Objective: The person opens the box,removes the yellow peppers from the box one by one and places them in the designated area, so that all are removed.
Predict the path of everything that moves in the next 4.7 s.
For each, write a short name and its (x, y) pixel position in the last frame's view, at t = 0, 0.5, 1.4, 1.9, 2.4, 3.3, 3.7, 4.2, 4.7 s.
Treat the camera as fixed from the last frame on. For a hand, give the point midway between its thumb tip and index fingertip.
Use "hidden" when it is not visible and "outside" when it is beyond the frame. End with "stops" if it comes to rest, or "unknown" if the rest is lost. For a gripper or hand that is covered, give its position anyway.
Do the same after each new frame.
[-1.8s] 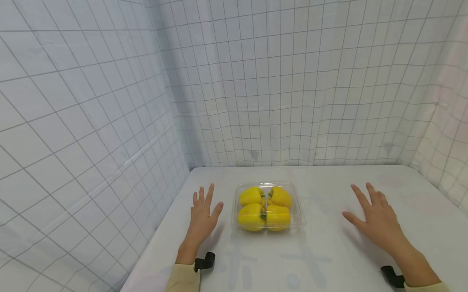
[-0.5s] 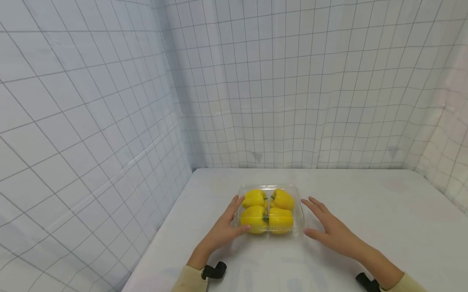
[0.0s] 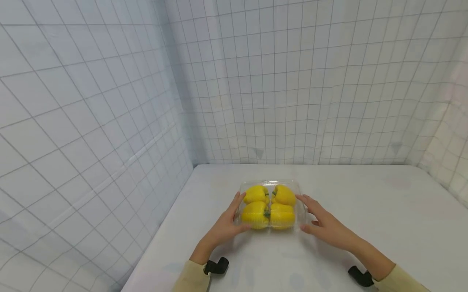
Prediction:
clear plastic clamshell box: (271, 206) (271, 206) (271, 207) (271, 207) (271, 205) (271, 203) (271, 200) (272, 198) (271, 196)
left hand: (241, 208) (237, 209) (235, 209) (234, 208) (235, 204) (232, 191) (232, 187) stops
right hand: (290, 210) (290, 210) (291, 213) (292, 211) (294, 205) (297, 194) (295, 189) (294, 186) (293, 184)

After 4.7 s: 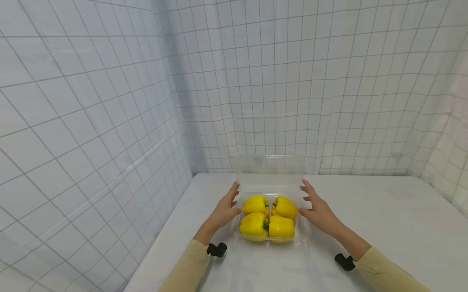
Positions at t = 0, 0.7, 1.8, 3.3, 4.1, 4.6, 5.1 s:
left hand: (232, 194) (233, 192) (235, 195) (234, 212) stops
right hand: (293, 193) (291, 193) (289, 196) (277, 208) (274, 209) (276, 207) (276, 204)

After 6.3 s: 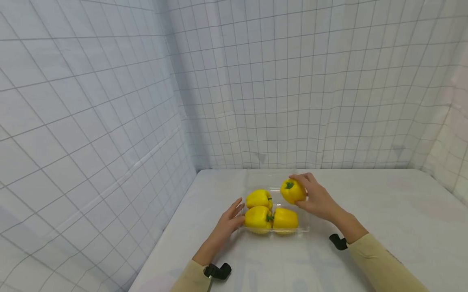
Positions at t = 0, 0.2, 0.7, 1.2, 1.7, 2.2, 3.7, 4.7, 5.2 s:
yellow bell pepper: (293, 191) (296, 190) (305, 185) (311, 187) (318, 190) (320, 195) stops
right hand: (285, 190) (289, 190) (297, 184) (304, 186) (310, 189) (311, 194) (317, 188) (304, 186) (294, 192)

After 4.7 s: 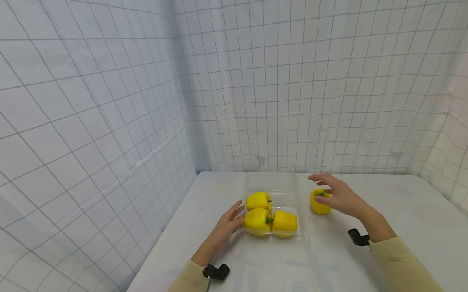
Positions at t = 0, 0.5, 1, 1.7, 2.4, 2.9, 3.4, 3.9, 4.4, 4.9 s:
yellow bell pepper: (284, 224) (284, 224) (284, 224) (284, 224) (285, 224) (285, 223) (285, 223) (287, 223) (289, 219) (291, 215)
right hand: (304, 189) (293, 194) (285, 201) (273, 213) (268, 217) (269, 217) (270, 218) (271, 218) (272, 214) (273, 210)

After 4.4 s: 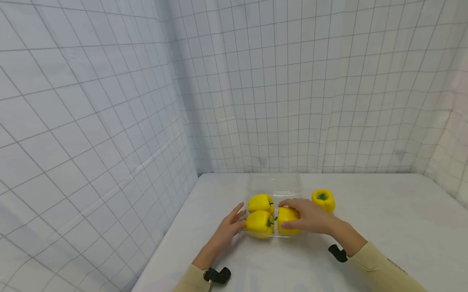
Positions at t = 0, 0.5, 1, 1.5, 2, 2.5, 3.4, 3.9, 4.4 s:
yellow bell pepper: (290, 221) (291, 216) (295, 212) (303, 206) (311, 200) (319, 199) (330, 208) (332, 216) (329, 219)
right hand: (272, 216) (274, 211) (278, 210) (285, 206) (293, 201) (302, 200) (313, 207) (316, 215) (320, 224)

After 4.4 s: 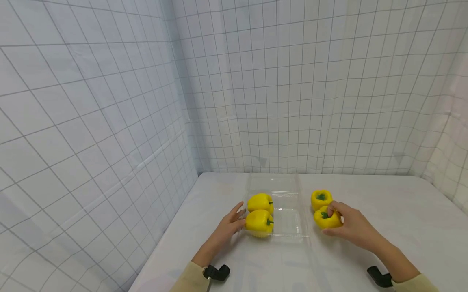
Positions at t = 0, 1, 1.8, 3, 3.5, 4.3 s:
right hand: (319, 223) (322, 227) (321, 226) (317, 207) (302, 203) (273, 208)

